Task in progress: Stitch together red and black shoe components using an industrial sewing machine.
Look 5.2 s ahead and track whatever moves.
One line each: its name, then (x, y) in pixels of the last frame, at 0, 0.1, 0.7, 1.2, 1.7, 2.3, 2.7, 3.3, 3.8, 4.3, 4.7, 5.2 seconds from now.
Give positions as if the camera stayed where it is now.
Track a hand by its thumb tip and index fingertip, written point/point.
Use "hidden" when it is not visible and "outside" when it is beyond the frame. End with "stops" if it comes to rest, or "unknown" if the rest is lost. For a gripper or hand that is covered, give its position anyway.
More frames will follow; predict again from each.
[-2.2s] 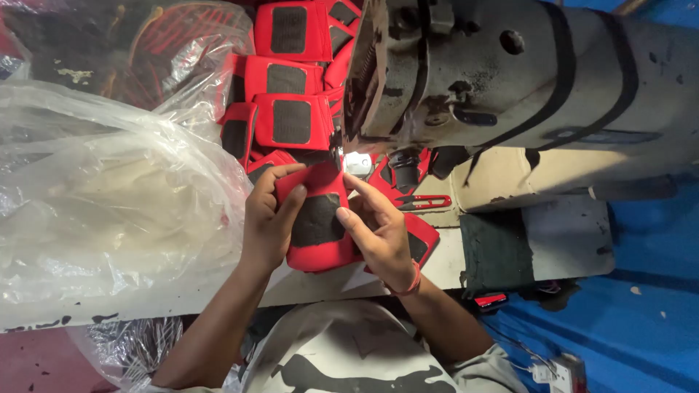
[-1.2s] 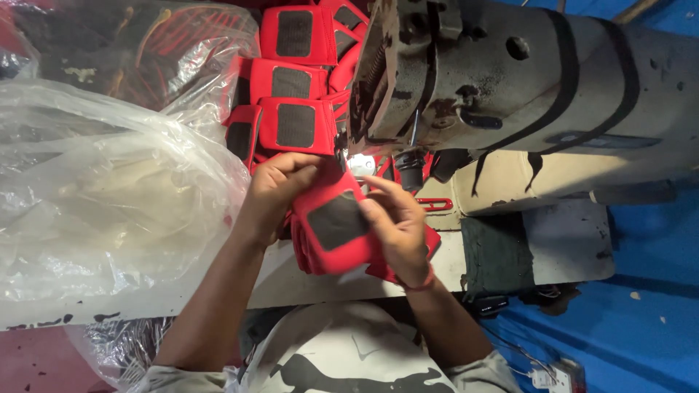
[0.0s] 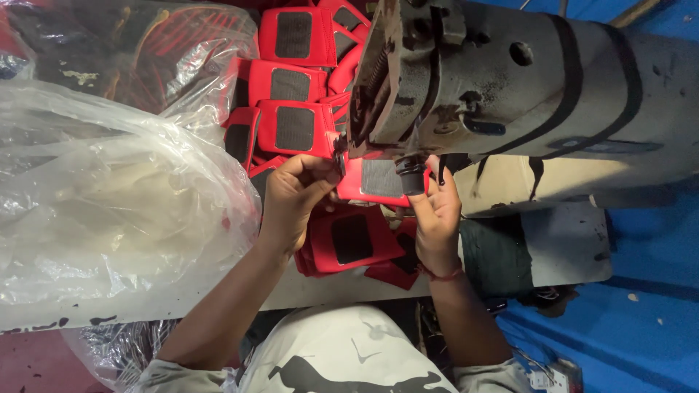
red shoe tongue with black patch: (380, 178) (379, 177) (355, 138) (313, 138) (308, 139) (304, 145) (295, 186) (295, 170) (290, 142) (292, 140) (348, 223) (383, 211)
left hand: (332, 178)/(332, 169) (328, 176)/(329, 162) (337, 140)/(339, 142) (319, 178)/(323, 171) (309, 181)/(315, 175) (298, 162)/(315, 157) (315, 208)/(311, 185) (316, 189)/(314, 170) (313, 158)/(313, 145) (265, 141)/(260, 116) (296, 240)/(308, 240) (338, 198)/(334, 183)
right hand: (416, 189)/(429, 157) (412, 180)/(417, 154) (407, 162)/(418, 147) (355, 236)/(359, 213) (349, 236)/(352, 214) (350, 236)/(352, 216) (350, 237)/(353, 215) (349, 238)/(350, 218) (350, 238)/(350, 218) (386, 237)/(388, 219) (371, 248)/(387, 198) (405, 232)/(427, 191)

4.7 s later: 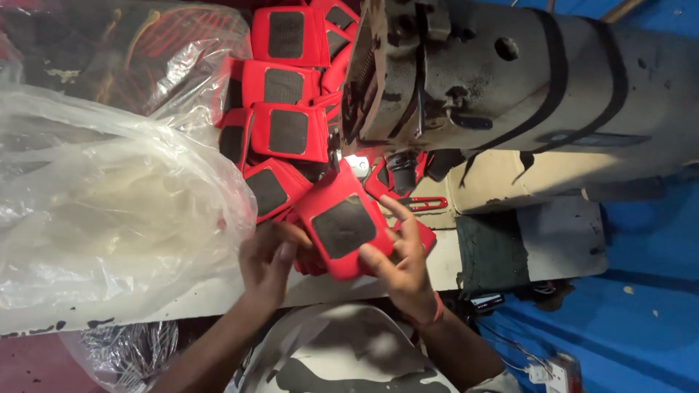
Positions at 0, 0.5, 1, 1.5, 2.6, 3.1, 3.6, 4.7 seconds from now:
red shoe tongue with black patch: (343, 225) (378, 212) (377, 213) (380, 204) (347, 138) (311, 133) (293, 147) (290, 195)
left hand: (291, 243)/(304, 243) (333, 200)/(329, 185) (331, 198)/(330, 187) (331, 196)/(333, 191) (322, 137)/(321, 146) (314, 172)/(320, 168) (306, 185)/(307, 173) (301, 212)/(294, 192)
right hand: (367, 250)/(381, 199) (401, 233)/(422, 191) (400, 235)/(424, 193) (406, 224)/(428, 183) (408, 156)/(412, 156) (362, 226)/(367, 202) (345, 238)/(347, 217) (348, 244)/(347, 217)

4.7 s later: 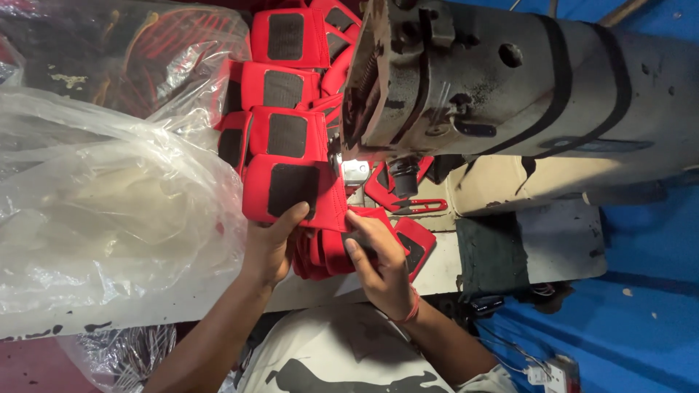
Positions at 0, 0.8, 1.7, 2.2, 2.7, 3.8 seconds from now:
red shoe tongue with black patch: (294, 191) (290, 155) (293, 143) (283, 105) (268, 107) (257, 121)
left hand: (304, 208)/(297, 189) (306, 166)/(301, 144) (310, 160)/(311, 148) (293, 124)/(295, 115) (271, 148)/(231, 127) (378, 320)/(379, 296)
right hand: (351, 241)/(351, 214) (572, 197)/(595, 189) unknown

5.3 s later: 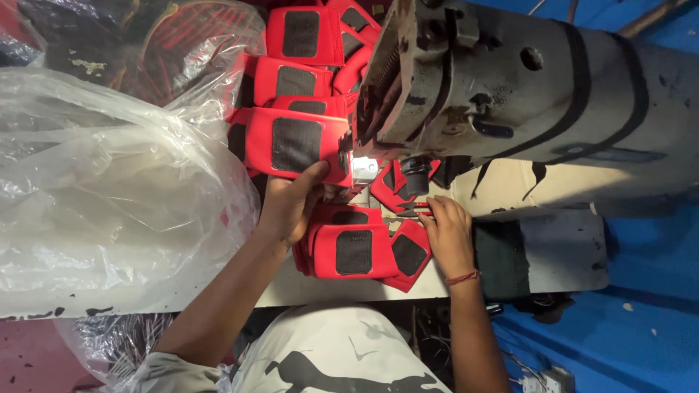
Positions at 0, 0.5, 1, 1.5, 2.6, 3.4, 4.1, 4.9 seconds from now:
red shoe tongue with black patch: (296, 145) (294, 126) (289, 123) (295, 126) (287, 128) (287, 146) (285, 200) (324, 231)
red thread snips: (419, 209) (430, 218) hidden hidden hidden (433, 205) (441, 208) (441, 208)
left hand: (322, 166)/(326, 168) (323, 162)/(324, 151) (332, 124)/(336, 88) (336, 106)/(344, 66) (267, 105)/(289, 89) (271, 152)/(254, 120) (279, 237)/(319, 243) (310, 210)/(309, 180)
right hand: (422, 217)/(429, 201) (432, 221)/(440, 220) (412, 170)/(418, 156) (381, 158)/(388, 158) (395, 175)/(396, 165) (397, 220)/(398, 206) (353, 243)/(352, 198) (351, 246)/(355, 207)

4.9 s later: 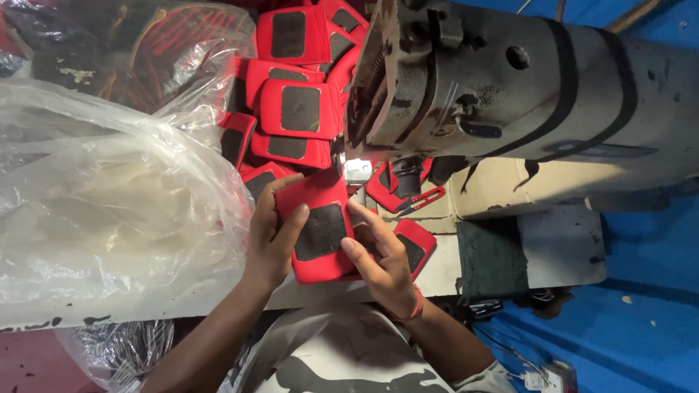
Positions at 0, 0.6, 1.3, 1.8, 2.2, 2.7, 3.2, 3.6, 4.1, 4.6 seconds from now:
red shoe tongue with black patch: (319, 230) (318, 223) (369, 221) (384, 208) (385, 196) (380, 179) (362, 149) (361, 147) (322, 120) (316, 133)
left hand: (304, 209)/(302, 180) (293, 185)/(302, 172) (327, 193)/(332, 177) (337, 196)/(335, 178) (337, 201)/(335, 191) (329, 171)/(333, 160) (327, 137)/(336, 136) (331, 135)/(335, 144) (313, 151)/(320, 141) (306, 173)/(319, 178)
right hand: (347, 244)/(350, 205) (348, 234)/(351, 195) (400, 220)/(410, 188) (414, 218)/(424, 183) (416, 205)/(426, 171) (416, 177)/(418, 150) (417, 153)/(420, 140) (408, 159)/(416, 158) (398, 183)/(402, 174) (333, 243)/(333, 221)

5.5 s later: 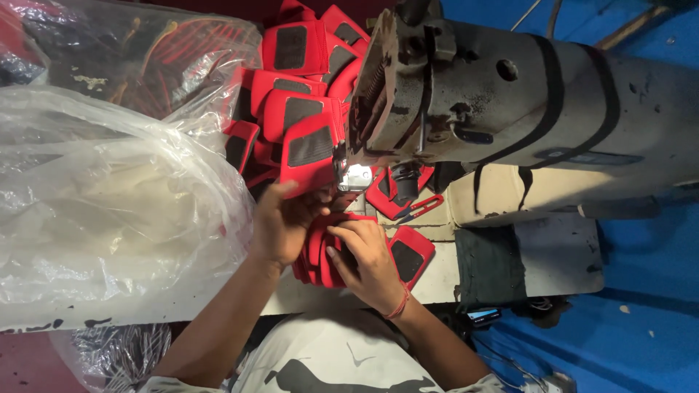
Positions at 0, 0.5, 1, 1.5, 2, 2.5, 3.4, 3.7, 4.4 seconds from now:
red shoe tongue with black patch: (310, 148) (297, 197) (297, 184) (292, 163) (297, 148) (296, 148) (294, 207) (380, 223) (385, 208)
left hand: (288, 179)/(309, 177) (320, 221)/(313, 197) (320, 207)/(312, 178) (316, 185)/(316, 167) (313, 167)/(318, 169) (315, 166)/(320, 167) (277, 243)/(267, 215) (304, 197)/(302, 195) (336, 206)/(335, 198)
right hand: (330, 251)/(330, 229) (343, 262)/(342, 247) (375, 251)/(379, 238) (358, 249)/(358, 233) (364, 254)/(364, 240) (362, 253)/(358, 243) (373, 257)/(375, 238) (412, 230)/(420, 194) (411, 224)/(427, 188)

